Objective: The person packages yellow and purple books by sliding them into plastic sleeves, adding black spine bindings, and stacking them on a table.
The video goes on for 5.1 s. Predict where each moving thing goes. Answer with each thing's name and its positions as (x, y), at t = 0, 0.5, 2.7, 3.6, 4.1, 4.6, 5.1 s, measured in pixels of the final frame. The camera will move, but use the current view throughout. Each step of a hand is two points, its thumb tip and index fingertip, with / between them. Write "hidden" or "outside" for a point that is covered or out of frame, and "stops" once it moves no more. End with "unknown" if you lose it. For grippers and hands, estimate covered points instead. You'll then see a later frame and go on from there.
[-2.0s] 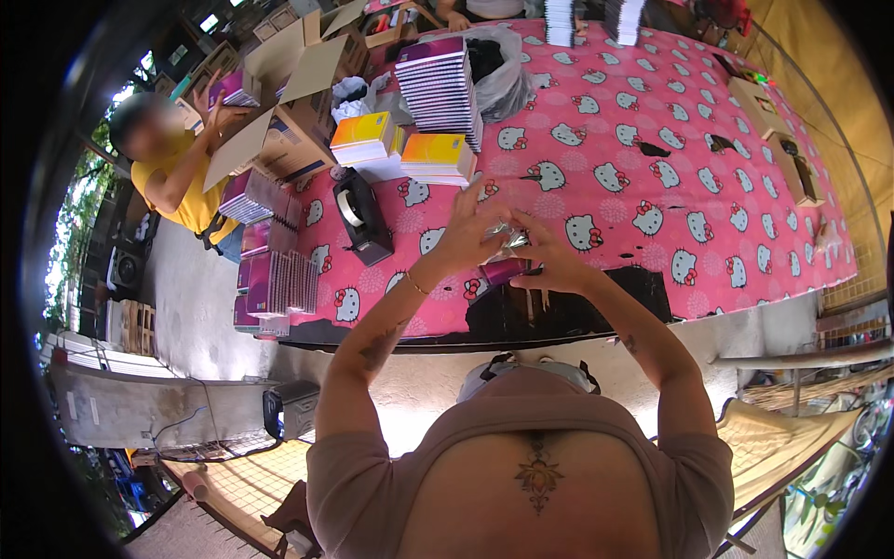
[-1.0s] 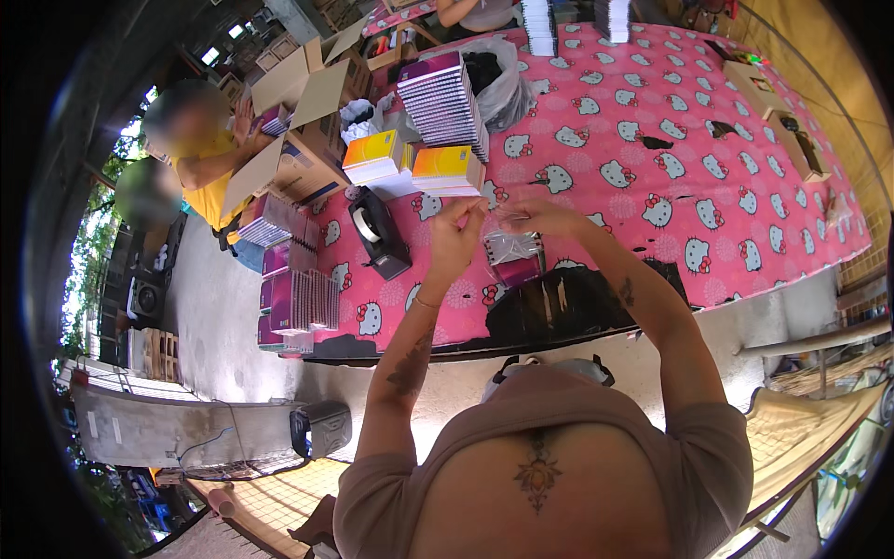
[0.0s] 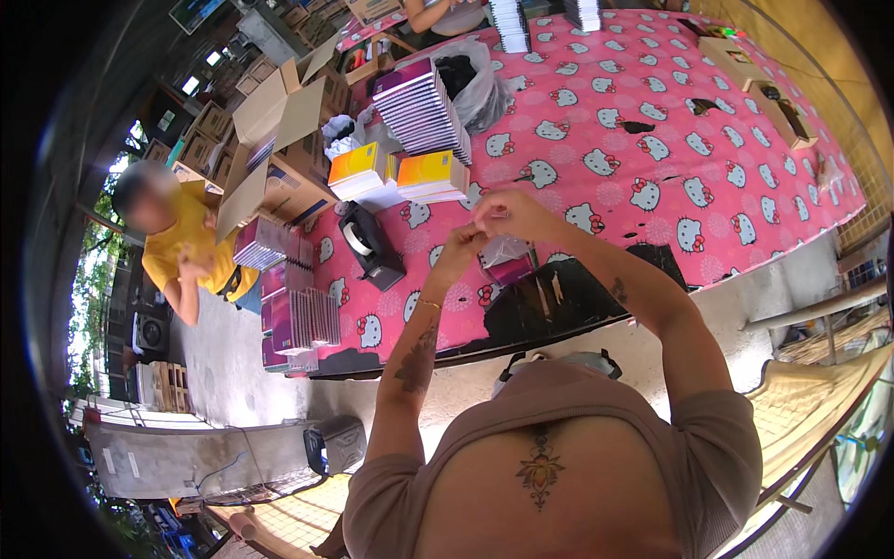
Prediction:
left hand: (489, 234)/(497, 225) (486, 230)/(480, 210) (485, 247)/(482, 239) (508, 273)/(484, 235) (500, 279)/(473, 245) (520, 262)/(492, 232) (492, 264)/(474, 243)
right hand: (479, 222)/(473, 207) (501, 230)/(491, 221) (509, 240)/(514, 219) (507, 242)/(512, 219) (507, 241)/(512, 217) (510, 294)/(498, 301) (520, 258)/(517, 228)

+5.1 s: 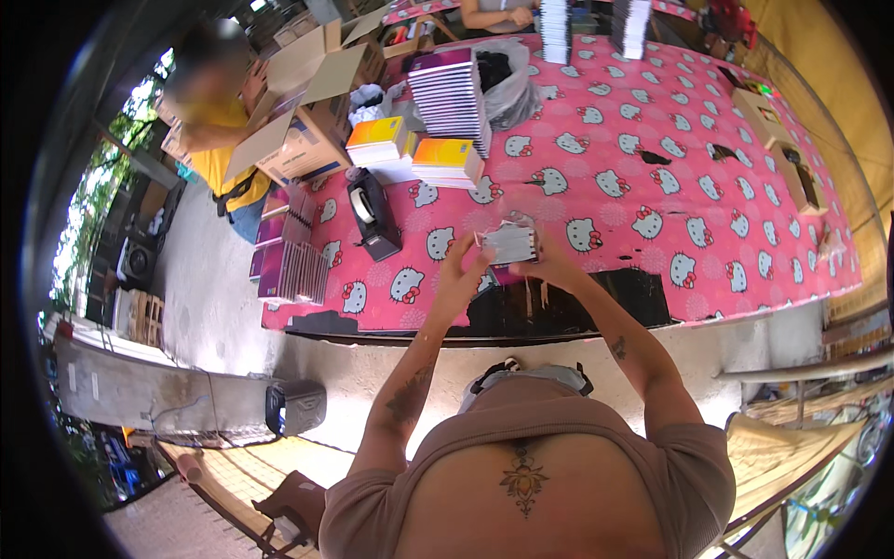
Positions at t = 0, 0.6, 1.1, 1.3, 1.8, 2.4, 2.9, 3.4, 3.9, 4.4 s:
left hand: (487, 254)/(474, 232) (369, 233)/(370, 232) (441, 243)/(444, 228) (480, 239)/(487, 226) (508, 240)/(512, 233) (501, 245)/(508, 213) (502, 274)/(509, 245) (509, 249)/(505, 221) (371, 237)/(367, 238) (390, 235)/(386, 238)
right hand: (515, 255)/(519, 226) (480, 256)/(483, 239) (486, 256)/(488, 240) (486, 261)/(488, 240) (525, 291)/(515, 258) (514, 240)/(508, 220) (528, 271)/(518, 249) (523, 253)/(523, 226) (523, 245)/(530, 225) (526, 246)/(531, 224)

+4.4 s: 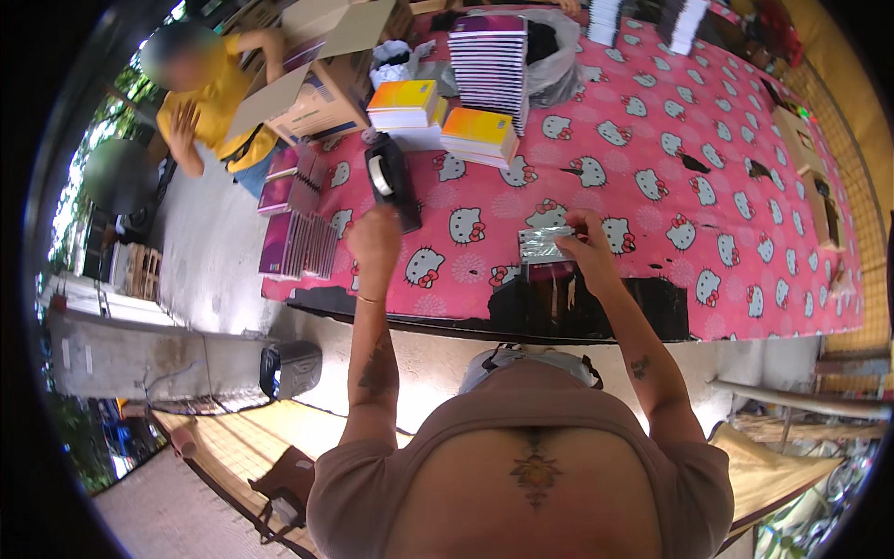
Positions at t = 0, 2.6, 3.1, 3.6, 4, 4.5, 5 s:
purple notebook pack in clear plastic: (546, 254) (266, 240) (257, 197) (261, 170) (271, 185) stops
purple notebook pack in clear plastic: (319, 247) (309, 254) (290, 212) (290, 182) (285, 194) stops
left hand: (406, 214)/(401, 217) (332, 266)/(289, 273) (305, 224)/(273, 234) (307, 200)/(286, 210) (501, 328)/(506, 290) (509, 352)/(525, 320) (517, 356)/(532, 326)

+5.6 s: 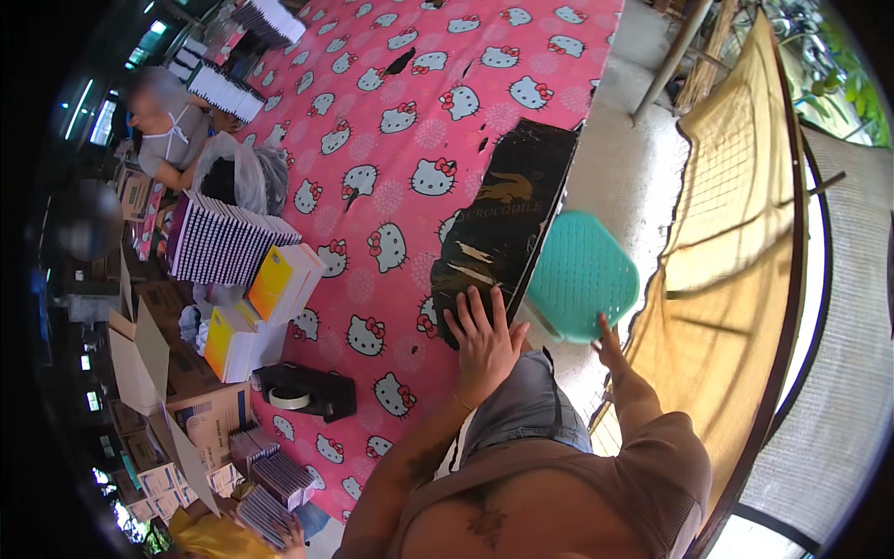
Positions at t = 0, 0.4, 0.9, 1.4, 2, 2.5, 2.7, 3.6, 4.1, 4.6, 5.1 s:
black tape dispenser: (307, 393) (307, 393) (307, 393) (307, 393) (297, 401) (328, 470) (301, 457) (273, 457) stops
green plastic stool: (581, 275) (577, 341) (537, 352) (498, 362) (492, 398) stops
small bunch of black spiral coils: hidden hidden hidden hidden hidden (262, 392) (262, 392) (286, 377) (349, 438) stops
white plastic bag: (201, 340) (201, 340) (201, 340) (201, 340) (201, 340) (201, 340) (201, 340) (201, 340) (201, 340) (201, 340) (219, 342)
left hand: (525, 324)/(494, 290) (519, 325)/(492, 290) (515, 317)/(497, 288) (511, 307)/(488, 284) (331, 388)/(317, 413) (349, 473)/(342, 491) (317, 462)/(309, 481) (309, 398)/(293, 398) (242, 397)/(230, 393) (223, 348)/(217, 342) (213, 346)/(210, 340)
right hand: (602, 315)/(608, 312) (579, 315)/(599, 292) (568, 318)/(563, 308) (571, 306)/(569, 306) (478, 377)/(472, 374) (473, 378)/(456, 379) (478, 380)/(453, 385) (485, 371)/(453, 381) stops

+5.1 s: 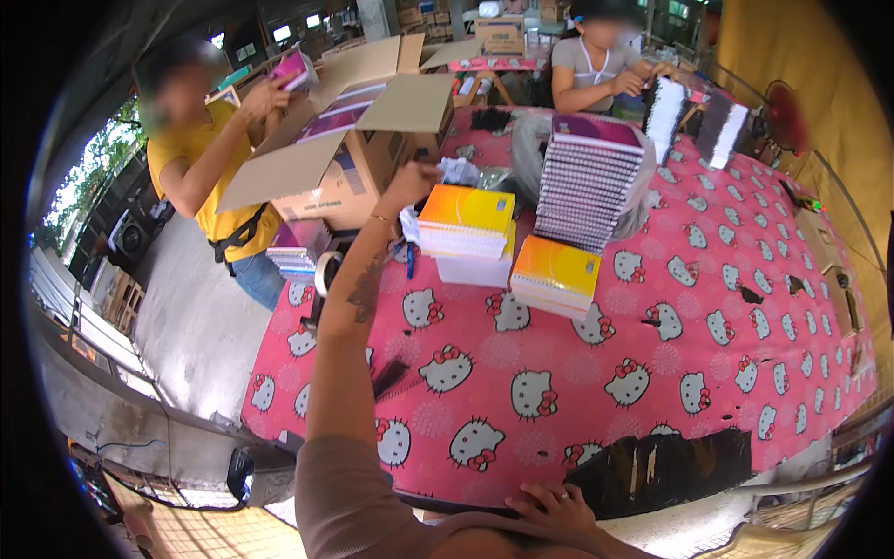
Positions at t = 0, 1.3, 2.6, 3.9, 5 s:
thick bundle of black spiral coils: hidden hidden (536, 487) (499, 482) (389, 517)
white plastic bag: (436, 189) (424, 177) (410, 226) stops
left hand: (430, 181)/(434, 175) (416, 186)/(396, 174) (527, 508)/(534, 470) (504, 505)/(509, 479) (340, 509)/(336, 488)
right hand: (526, 518)/(509, 500) (516, 521)/(501, 504) (514, 494)/(526, 435) (478, 491)/(472, 452) (406, 495)/(348, 491)

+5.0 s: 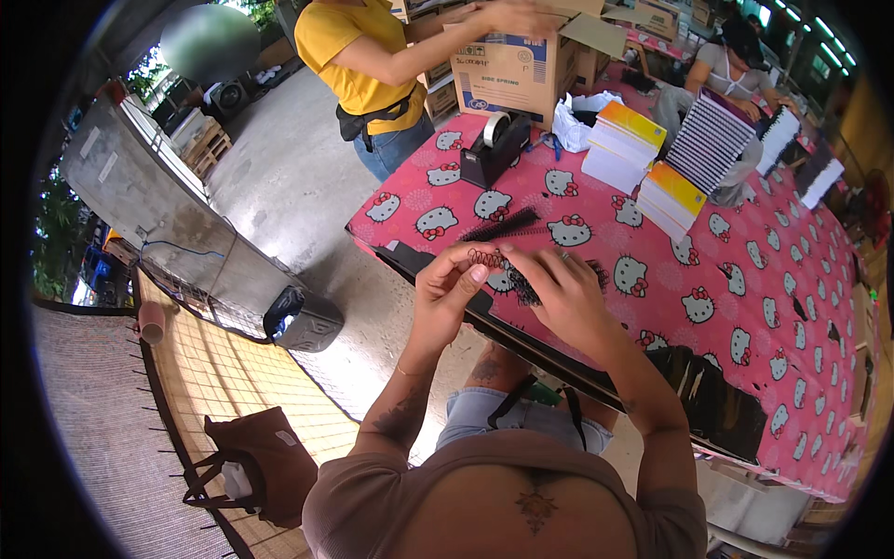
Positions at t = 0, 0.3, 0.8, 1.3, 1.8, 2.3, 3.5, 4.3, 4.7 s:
thick bundle of black spiral coils: (528, 285) (530, 289) (558, 287) (585, 294) (594, 294) (561, 270) (506, 222) stops
single black spiral coil: (486, 259) (489, 263) (504, 279) (482, 256) (481, 271) (453, 247) hidden hidden hidden
short stack of yellow books: (672, 200) (672, 200) (672, 200) (672, 200) (672, 200) (672, 200) (673, 198) (673, 206) (634, 233)
left hand: (481, 269)/(487, 249) (490, 274)/(489, 257) (487, 257)/(476, 251) (467, 241)/(483, 224) (460, 244)/(493, 229) (434, 229)/(435, 214) (503, 284)/(505, 276) (649, 180)/(630, 191) (600, 212)/(592, 216)
right hand: (535, 286)/(508, 245) (532, 303)/(513, 252) (532, 292)/(537, 246) (570, 276)/(586, 234) (589, 271)/(605, 234) (552, 274)/(541, 238) (691, 202)/(698, 193) (688, 204)/(682, 204) (676, 239)/(665, 235)

